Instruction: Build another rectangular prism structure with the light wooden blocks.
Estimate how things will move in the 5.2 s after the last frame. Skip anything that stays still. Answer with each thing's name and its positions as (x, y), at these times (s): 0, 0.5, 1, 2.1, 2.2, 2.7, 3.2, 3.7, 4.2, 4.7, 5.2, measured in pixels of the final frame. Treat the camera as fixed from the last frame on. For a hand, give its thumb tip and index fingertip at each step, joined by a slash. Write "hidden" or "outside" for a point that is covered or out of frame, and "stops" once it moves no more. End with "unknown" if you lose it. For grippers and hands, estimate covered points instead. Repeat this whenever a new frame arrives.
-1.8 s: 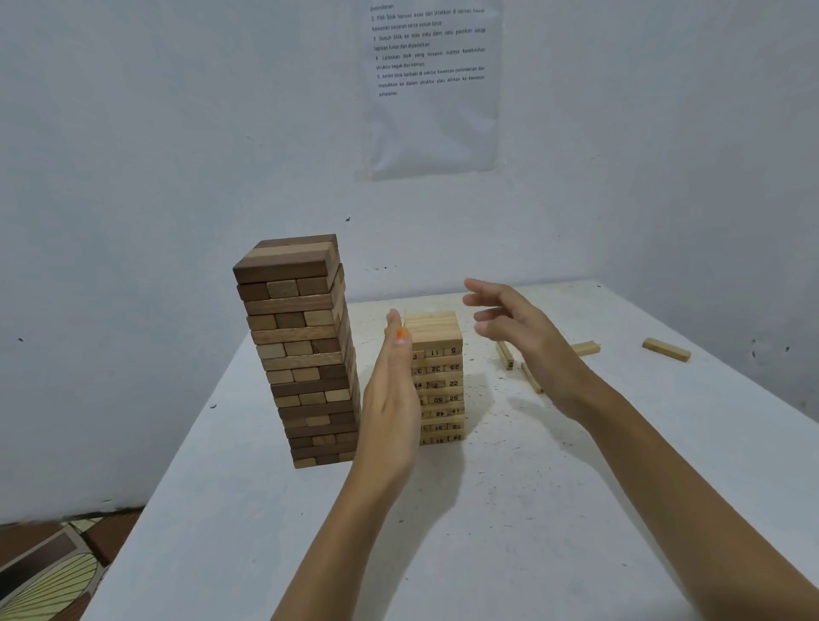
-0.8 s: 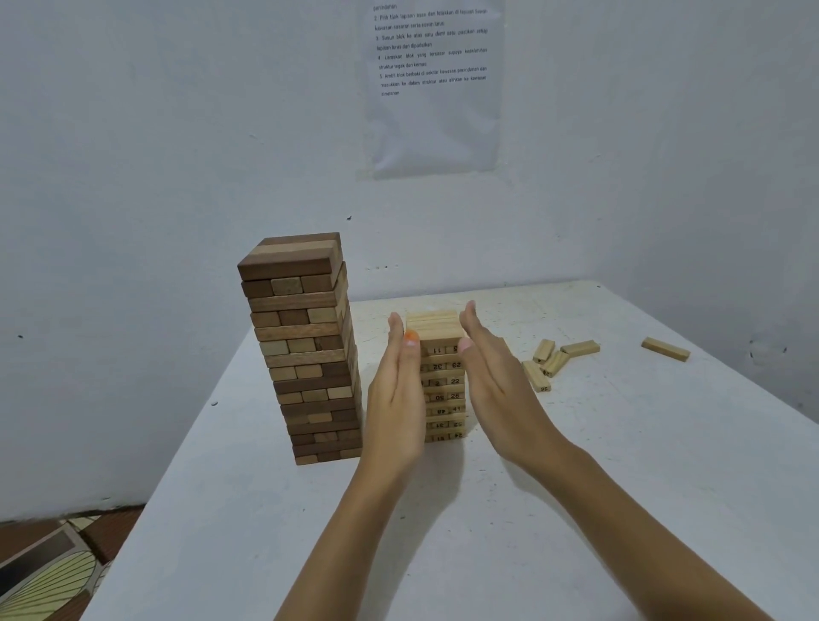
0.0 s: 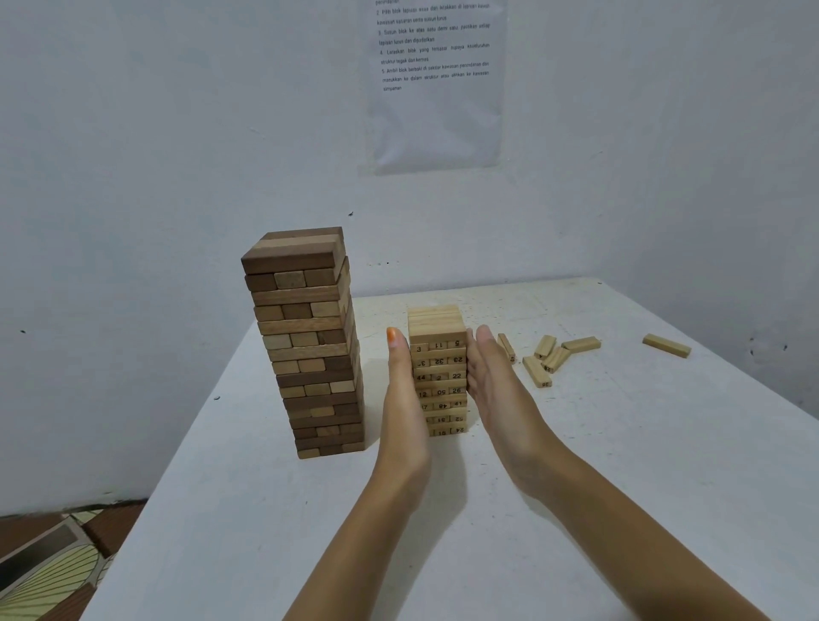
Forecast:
light wooden block: (555, 359) (555, 359) (555, 359) hidden hidden (593, 340) (549, 429) (459, 492) (466, 498) (471, 496) (472, 496)
light wooden block: (581, 344) (581, 344) (581, 344) hidden hidden hidden (614, 395) (530, 486) (523, 475) (512, 496) (518, 505)
light wooden block: (667, 344) (667, 344) (667, 344) (667, 344) (667, 344) (647, 342) (584, 408) (494, 489) (492, 497) stops
left hand: (407, 331)/(462, 325) (407, 328)/(463, 324) (420, 402)/(432, 381) (568, 338)/(571, 337) (566, 340)/(572, 335) (609, 339)/(604, 328) (549, 405)/(562, 386) (459, 476)/(461, 446) (440, 478)/(455, 447) (463, 494)/(465, 448) (478, 508)/(462, 441)
right hand: (476, 333)/(431, 349) (479, 326)/(444, 329) (529, 350)/(493, 346) (577, 341)/(560, 332) (583, 342)/(568, 333) (654, 337)/(654, 335) (565, 395)/(562, 383) (479, 468)/(481, 447) (521, 454)/(506, 430) (523, 474)/(512, 484) (526, 518)/(508, 454)

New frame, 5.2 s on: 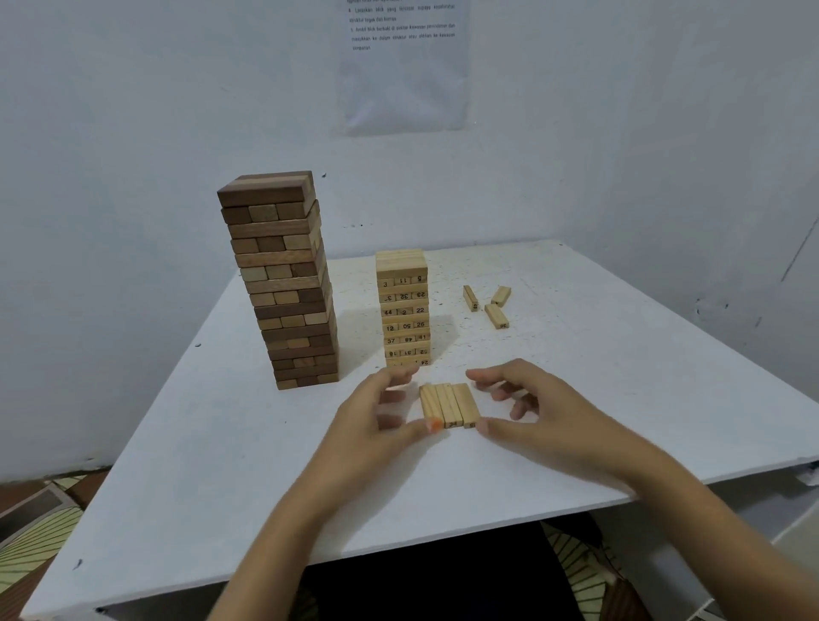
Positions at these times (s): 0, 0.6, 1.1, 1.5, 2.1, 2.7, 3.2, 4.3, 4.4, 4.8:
light wooden block: (431, 406) (433, 406) (431, 405) (427, 376) (389, 245) (388, 254) stops
light wooden block: (467, 405) (467, 403) (465, 403) (462, 376) (424, 245) (417, 251) stops
light wooden block: (449, 406) (451, 404) (449, 404) (444, 376) (406, 244) (401, 251) stops
left hand: (436, 414)/(423, 363) (446, 429)/(428, 362) (446, 433)/(426, 355) (440, 403)/(410, 329) (399, 267)/(371, 221) (393, 263)/(384, 234) (392, 256)/(396, 235) (371, 262)/(377, 238) (374, 262)/(380, 237) (384, 260)/(367, 227)
right hand: (477, 423)/(463, 374) (459, 428)/(445, 364) (456, 429)/(446, 359) (456, 404)/(453, 343) (414, 270)/(416, 213) (408, 267)/(404, 222) (406, 267)/(397, 228) (421, 268)/(428, 237) (421, 265)/(421, 240) (428, 259)/(435, 224)

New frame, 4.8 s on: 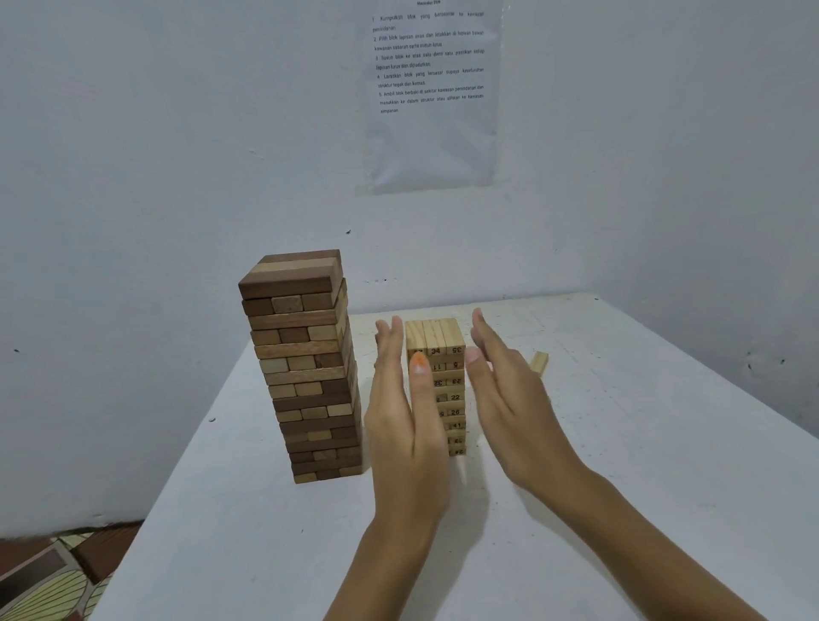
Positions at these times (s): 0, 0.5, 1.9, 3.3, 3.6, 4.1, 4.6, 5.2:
light wooden block: hidden hidden hidden (454, 536) (458, 538) (457, 538) (461, 544) (482, 562)
light wooden block: (539, 362) hidden (524, 354) (481, 547) stops
light wooden block: hidden hidden (559, 381) (535, 545) (539, 555) (509, 558) (506, 563) (485, 553)
left hand: (420, 357)/(399, 313) (554, 378)/(566, 365) (524, 339)/(513, 331) (452, 516)/(450, 486) (433, 519)/(434, 486) (451, 542)/(450, 498) (461, 548)/(460, 505) (484, 577)/(439, 486)
right hand: (467, 346)/(472, 301) (591, 338)/(557, 334) (535, 384)/(531, 371) (468, 528)/(478, 476) (521, 496)/(503, 457) (490, 512)/(494, 491) (451, 585)/(476, 476) (532, 616)/(523, 485)

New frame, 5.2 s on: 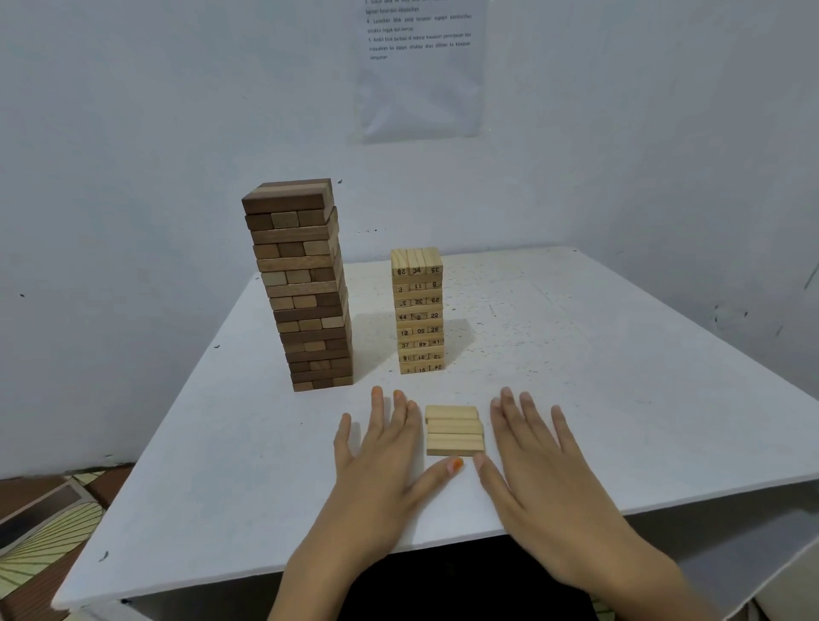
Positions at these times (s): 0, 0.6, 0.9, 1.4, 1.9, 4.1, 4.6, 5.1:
light wooden block: (454, 446) (454, 435) (443, 380) (429, 250) (420, 255) stops
light wooden block: (453, 428) (453, 419) (443, 362) (427, 237) (418, 245) stops
light wooden block: (452, 414) (452, 405) (440, 346) (424, 228) (416, 237) stops
left hand: (454, 449)/(420, 389) (439, 415)/(433, 395) (427, 381)/(407, 327) (411, 245)/(395, 220) (402, 247)/(389, 229) (378, 236)/(404, 241) unknown
right hand: (486, 455)/(490, 383) (482, 436)/(488, 430) (486, 390)/(476, 322) (451, 254)/(451, 215) (436, 259)/(442, 228) (440, 258)/(439, 232) (439, 253)/(441, 233) (463, 257)/(453, 261)

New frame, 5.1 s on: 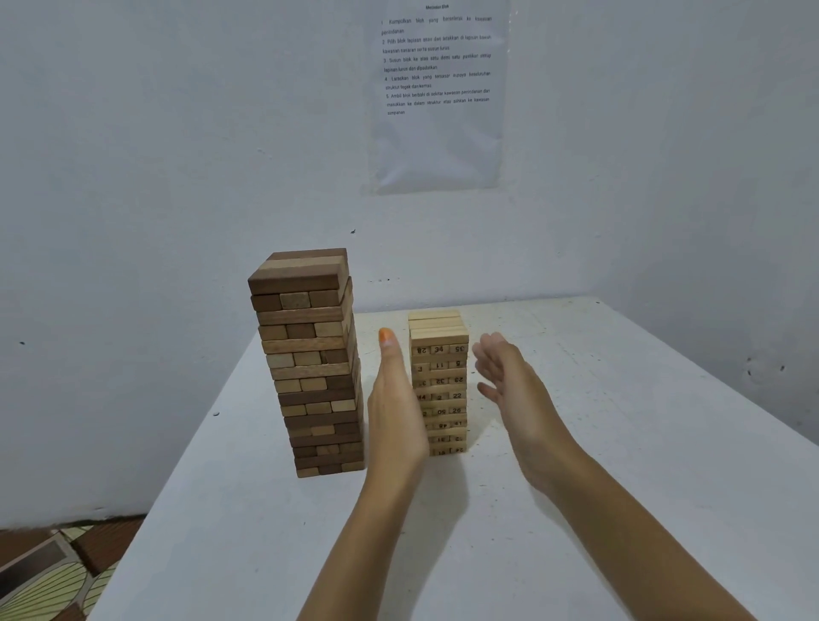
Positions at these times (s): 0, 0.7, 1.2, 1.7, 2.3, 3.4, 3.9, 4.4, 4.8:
light wooden block tower: (440, 384) (440, 384) (440, 384) (441, 388) (442, 387) (477, 358) (501, 340) (515, 330) (515, 330)
light wooden block: (439, 334) (439, 334) (439, 334) (439, 335) (440, 335) (477, 312) (502, 298) (518, 289) (517, 290)
light wooden block: (436, 323) (436, 323) (436, 323) (437, 324) (437, 324) (474, 302) (499, 289) (515, 282) (514, 282)
light wooden block: (434, 314) (434, 314) (434, 314) (434, 316) (434, 316) (471, 295) (495, 283) (511, 275) (511, 275)
left hand: (396, 325)/(430, 313) (393, 369)/(464, 373) (394, 372)/(458, 380) (402, 377)/(473, 390) (413, 379)/(476, 391) (439, 344)/(495, 353) (463, 330)/(516, 340) (481, 322)/(529, 327) (480, 321)/(526, 332)
right hand: (489, 333)/(475, 330) (475, 368)/(421, 387) (479, 369)/(437, 370) (477, 373)/(426, 395) (475, 370)/(423, 387) (512, 349)/(462, 361) (533, 333)/(483, 344) (545, 324)/(498, 334) (546, 322)/(506, 331)

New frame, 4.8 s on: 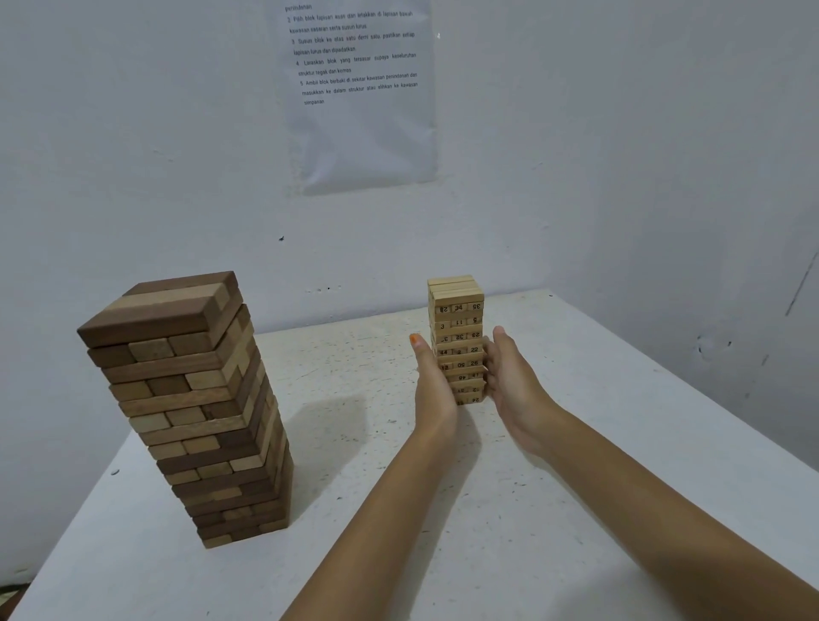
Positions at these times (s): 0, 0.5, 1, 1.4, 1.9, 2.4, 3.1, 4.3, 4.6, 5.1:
dark wooden block tower: (198, 410) (198, 410) (198, 410) (198, 410) (198, 410) (198, 410) (212, 413) (277, 378) (317, 358) (363, 335)
left hand: (418, 335)/(472, 341) (422, 313)/(477, 314) (431, 305)/(486, 305) (400, 312)/(413, 314) (390, 410)/(406, 398) (161, 561)/(158, 539) (169, 459)/(254, 454) (245, 424)/(307, 413) (281, 399)/(338, 387) (328, 369)/(377, 361)
right hand: (491, 329)/(451, 340) (498, 307)/(456, 323) (490, 305)/(447, 325) (521, 300)/(501, 303) (505, 416)/(476, 405) (353, 470)/(336, 452) (275, 440)/(222, 444) (325, 413)/(286, 410) (360, 391)/(320, 388) (402, 363)/(367, 356)

